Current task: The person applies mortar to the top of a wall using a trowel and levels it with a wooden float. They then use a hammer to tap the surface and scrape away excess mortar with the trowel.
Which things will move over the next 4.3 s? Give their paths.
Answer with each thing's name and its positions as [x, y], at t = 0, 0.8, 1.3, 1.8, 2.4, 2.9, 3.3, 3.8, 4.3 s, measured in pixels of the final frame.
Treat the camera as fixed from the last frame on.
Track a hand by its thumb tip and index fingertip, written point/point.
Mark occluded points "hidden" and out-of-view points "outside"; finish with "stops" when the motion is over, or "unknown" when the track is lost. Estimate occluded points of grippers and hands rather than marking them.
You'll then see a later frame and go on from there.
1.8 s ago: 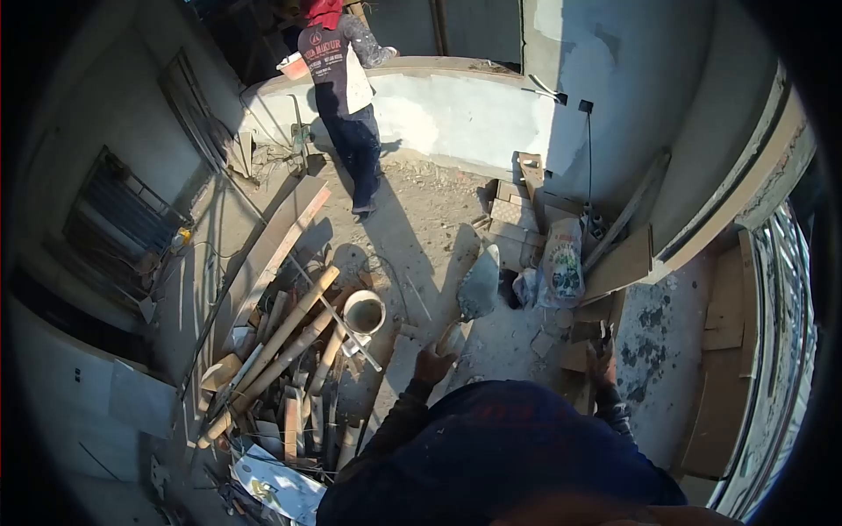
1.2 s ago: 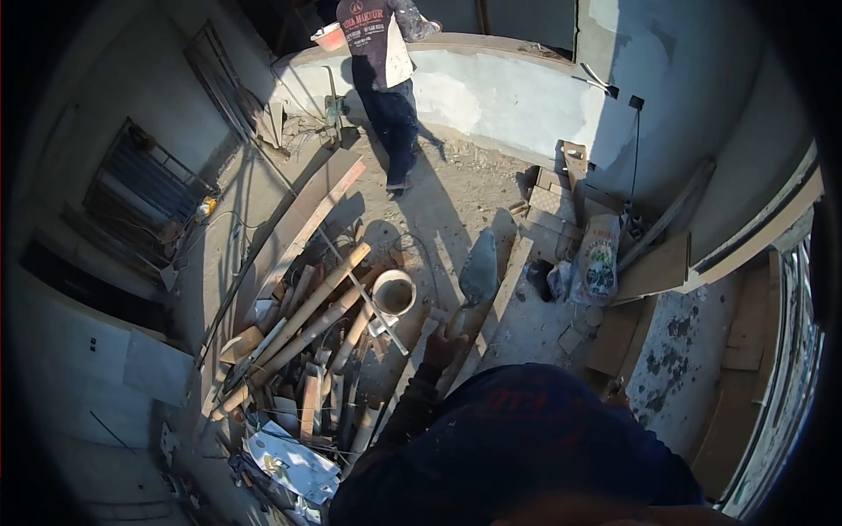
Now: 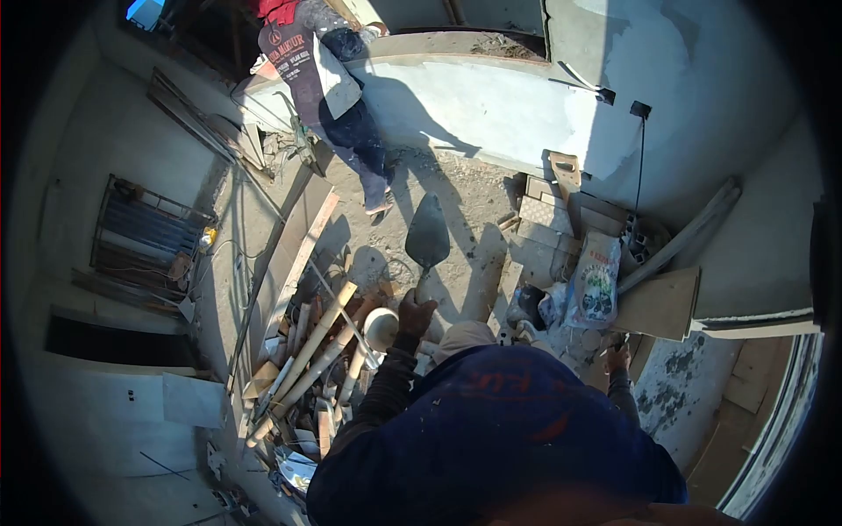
pointed steel trowel: [426, 243] [399, 167] [361, 127] [373, 90] [397, 57] [398, 58] [394, 59] stops
hatchet-style hammer with wooden handle: [617, 350] [571, 281] [434, 97] [388, 42] [406, 26] [407, 30] [405, 34] [403, 34] [395, 35]
left hand: [436, 301]/[427, 300] [400, 207]/[392, 205] [361, 159]/[357, 157] [372, 117]/[367, 117] [392, 79]/[387, 82] stops
right hand: [612, 348]/[620, 341] [561, 276]/[575, 282] [426, 103]/[430, 95] [386, 49]/[382, 42] [402, 36]/[391, 35] [401, 41]/[394, 41] [402, 44]/[394, 43] [398, 44]/[390, 44] [392, 42]/[388, 44]

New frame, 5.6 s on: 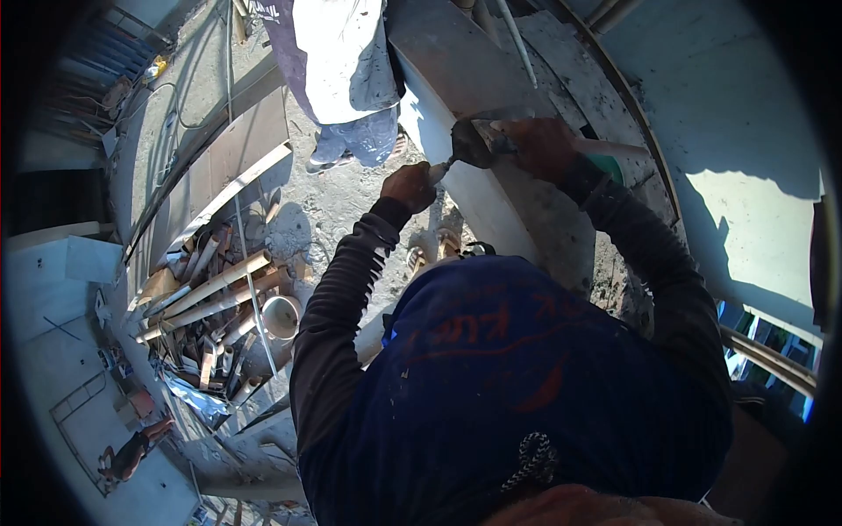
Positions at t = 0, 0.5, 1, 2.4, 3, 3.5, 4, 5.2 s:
pointed steel trowel: [468, 142] [463, 137] [469, 130] [455, 138] [451, 142] [475, 131] [474, 131] [470, 136]
hatchet-style hammer with wooden handle: [537, 142] [542, 143] [547, 153] [513, 137] [505, 139] [544, 174] [533, 173] [532, 154]
right hand: [508, 154]/[499, 132] [506, 160]/[508, 156] [501, 169]/[496, 159] [490, 140]/[491, 133] [477, 145]/[475, 136] [513, 183]/[504, 162] [505, 179]/[502, 154] [494, 153]/[499, 130]

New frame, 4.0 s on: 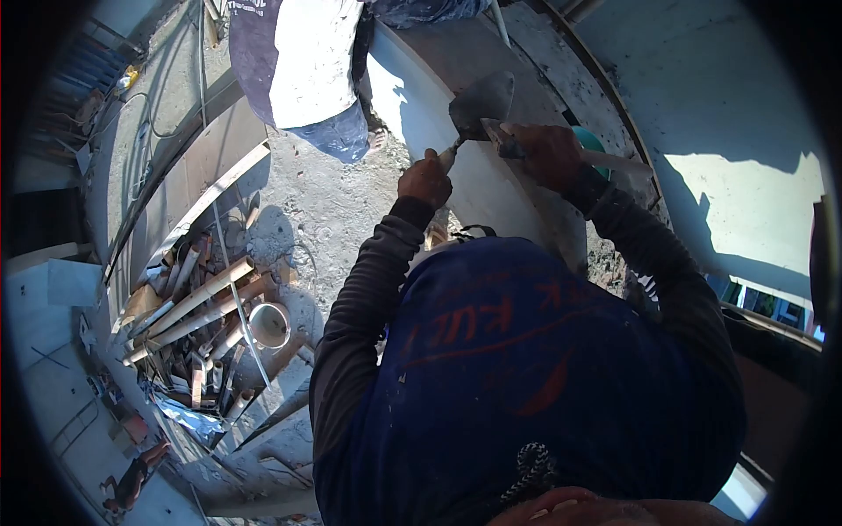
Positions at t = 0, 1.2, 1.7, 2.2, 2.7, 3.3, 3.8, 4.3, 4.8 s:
hatchet-style hammer with wooden handle: [542, 147] [539, 129] [529, 131] [560, 104] [552, 156] [544, 128] [557, 147] [518, 143] [532, 109]
right hand: [515, 155]/[510, 130] [502, 130]/[505, 108] [492, 132]/[490, 111] [528, 101]/[527, 83] [523, 150]/[517, 130] [513, 125]/[514, 109] [531, 123]/[536, 128] [493, 110]/[508, 126] [503, 85]/[509, 90]

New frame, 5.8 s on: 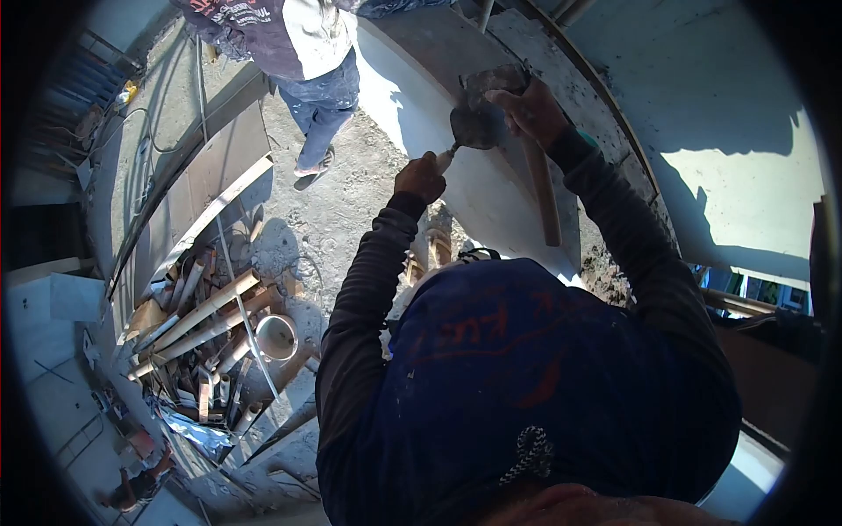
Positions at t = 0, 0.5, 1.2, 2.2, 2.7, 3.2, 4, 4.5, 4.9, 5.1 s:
pointed steel trowel: [472, 128] [463, 137] [463, 131] [468, 135] [444, 111] [494, 127] [492, 129] [483, 137] [482, 141] [488, 132]
hatchet-style hammer with wooden handle: [518, 118] [505, 148] [513, 163] [526, 153] [565, 129] [577, 127] [556, 107] [520, 127] [516, 134] [541, 105]
left hand: [436, 178]/[431, 167] [434, 178]/[428, 167] [438, 181]/[431, 169] [441, 193]/[434, 173] [450, 191]/[446, 179] [470, 182]/[477, 179] [469, 179]/[458, 178] [462, 176]/[451, 176] [455, 176]/[446, 174] [453, 179]/[443, 173]
right hand: [492, 103]/[499, 95] [476, 117]/[485, 122] [489, 141]/[492, 144] [495, 146]/[496, 127] [547, 133]/[560, 124] [549, 98]/[555, 88] [526, 84]/[538, 87] [498, 116]/[507, 109] [489, 99]/[499, 87] [503, 89]/[510, 78]

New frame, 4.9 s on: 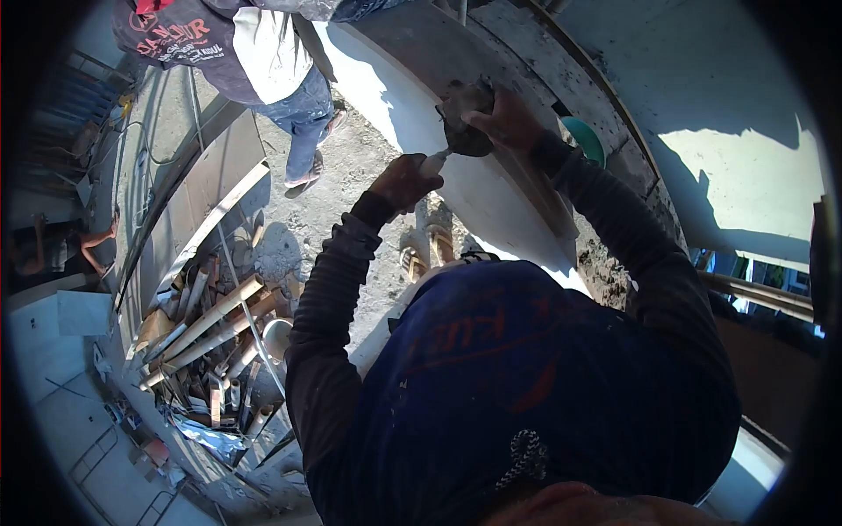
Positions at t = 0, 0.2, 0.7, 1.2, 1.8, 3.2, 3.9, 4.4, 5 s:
pointed steel trowel: [467, 141] [473, 131] [450, 150] [459, 114] [454, 113] [445, 117] [441, 118] [449, 140] [447, 134]
hatchet-style hammer with wooden handle: [500, 131] [524, 100] [483, 148] [510, 178] [535, 136] [503, 185] [515, 151] [521, 106] [525, 166]
left hand: [441, 178]/[432, 176] [439, 181]/[430, 175] [442, 185]/[429, 179] [445, 175]/[436, 174] [445, 180]/[439, 179] [435, 178]/[430, 178] [437, 181]/[428, 176] [439, 201]/[430, 197] [439, 197]/[429, 192]
right hand: [470, 98]/[481, 84] [482, 87]/[489, 74] [451, 121]/[460, 96] [483, 162]/[488, 148] [512, 113]/[522, 105] [472, 167]/[477, 141] [483, 155]/[473, 141] [500, 105]/[482, 76] [494, 169]/[485, 150]

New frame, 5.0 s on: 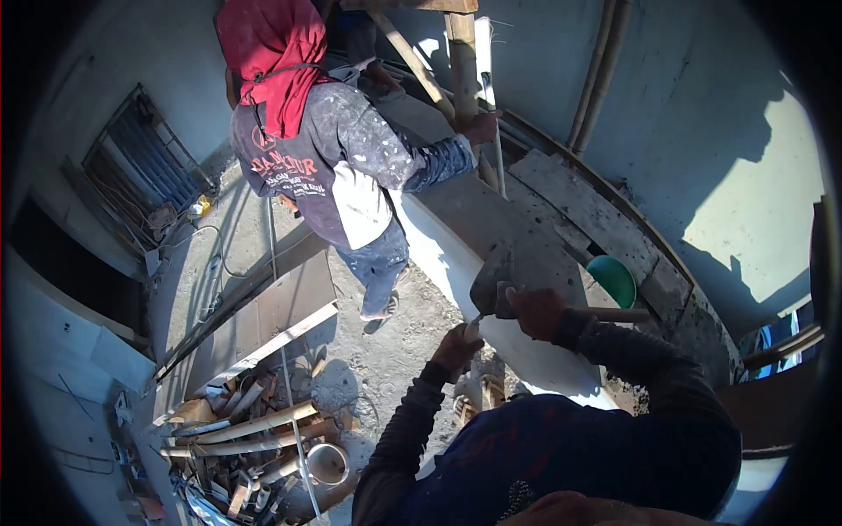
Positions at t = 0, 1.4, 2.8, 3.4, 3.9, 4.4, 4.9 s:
pointed steel trowel: [488, 289] [496, 279] [504, 204] [504, 224] [490, 205] [475, 217] [524, 224]
hatchet-style hammer with wooden handle: [546, 308] [562, 289] [589, 296] [583, 298] [586, 302] [598, 298] [598, 298]
left hand: [483, 339]/[475, 336] [484, 333]/[479, 328] [492, 258]/[485, 250] [474, 268]/[468, 257] [468, 259]/[459, 252] [470, 275]/[462, 272] [507, 272]/[490, 260]
right hand: [522, 313]/[516, 299] [530, 289]/[535, 270] [562, 305]/[569, 282] [559, 301]/[573, 282] [557, 310]/[572, 282] [574, 315]/[591, 297] [578, 307]/[587, 292]

